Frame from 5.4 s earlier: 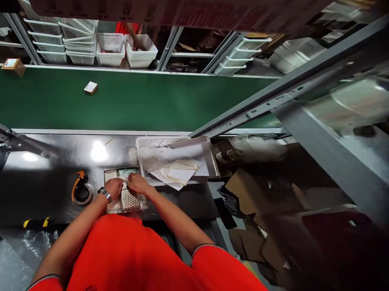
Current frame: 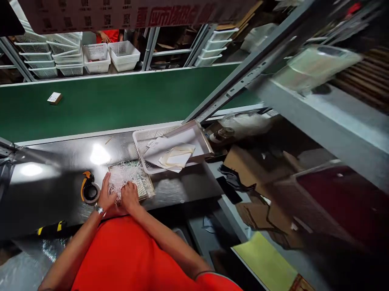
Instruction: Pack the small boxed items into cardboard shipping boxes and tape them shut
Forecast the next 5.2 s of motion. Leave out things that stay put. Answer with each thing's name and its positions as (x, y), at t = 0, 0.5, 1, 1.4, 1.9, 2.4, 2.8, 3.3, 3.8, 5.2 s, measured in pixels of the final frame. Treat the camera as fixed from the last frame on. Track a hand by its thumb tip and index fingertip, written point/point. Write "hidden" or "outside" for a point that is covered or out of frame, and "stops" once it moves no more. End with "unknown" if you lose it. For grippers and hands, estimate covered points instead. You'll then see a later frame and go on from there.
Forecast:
open gift box base with items: (130, 185) (130, 185) (130, 185) (130, 185) (122, 189) stops
cream box lid with red sides: (184, 143) (184, 143) (184, 143) (184, 143) (184, 143) (184, 143) (184, 143) (184, 143) (184, 143) (212, 117)
loose white paper strands: hidden hidden hidden hidden hidden hidden (126, 127) (182, 105) hidden hidden
left hand: (114, 192)/(112, 173) (127, 186)/(125, 174) (126, 189)/(124, 177) (124, 185)/(122, 177) (108, 187)/(112, 181) (114, 187)/(117, 180) (115, 187)/(119, 181) (114, 186)/(117, 182) (110, 187)/(114, 184) (108, 187)/(110, 180)
right hand: (121, 195)/(119, 191) (137, 194)/(132, 185) (127, 177)/(127, 177) (139, 182)/(132, 177) (130, 180)/(126, 170) (102, 158)/(108, 161) (118, 123)/(119, 126) (170, 134)/(167, 136) (153, 159)/(148, 151) (208, 131)/(224, 116)

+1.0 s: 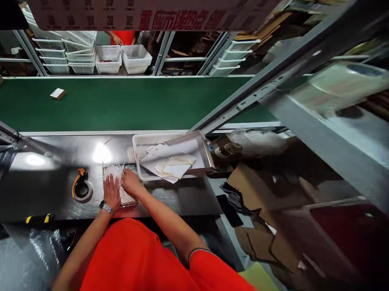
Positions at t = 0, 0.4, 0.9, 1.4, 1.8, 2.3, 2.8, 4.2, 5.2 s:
open gift box base with items: (121, 186) (121, 186) (114, 189) stops
cream box lid with red sides: (185, 151) (185, 151) (185, 151) (185, 151) (185, 151) (185, 151) (185, 151) (216, 128) (112, 182)
loose white paper strands: hidden hidden hidden hidden (125, 128) (187, 113) hidden hidden hidden
left hand: (118, 190)/(118, 178) (116, 186)/(115, 177) (101, 185)/(106, 180) (107, 186)/(111, 179) (108, 186)/(113, 182) (107, 185)/(111, 182) (103, 186)/(107, 184) (101, 186)/(103, 178) (66, 181)/(73, 180)
right hand: (121, 179)/(120, 178) (131, 185)/(125, 179) (123, 181)/(121, 171) (98, 156)/(103, 160) (115, 123)/(117, 126) (169, 140)/(166, 142) (149, 164)/(146, 155) (208, 143)/(227, 128) (128, 198)/(121, 196)

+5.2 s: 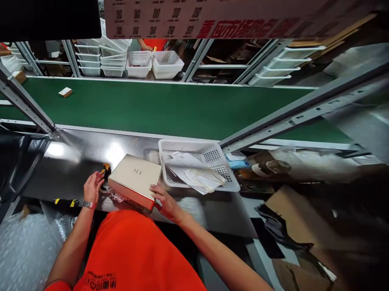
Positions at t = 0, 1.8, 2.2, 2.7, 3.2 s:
cream box lid with red sides: (135, 181) (141, 189) stops
left hand: (96, 173)/(99, 172) (119, 199)/(120, 195) (129, 183)/(126, 174) (128, 183)/(126, 176) (133, 189)/(124, 176)

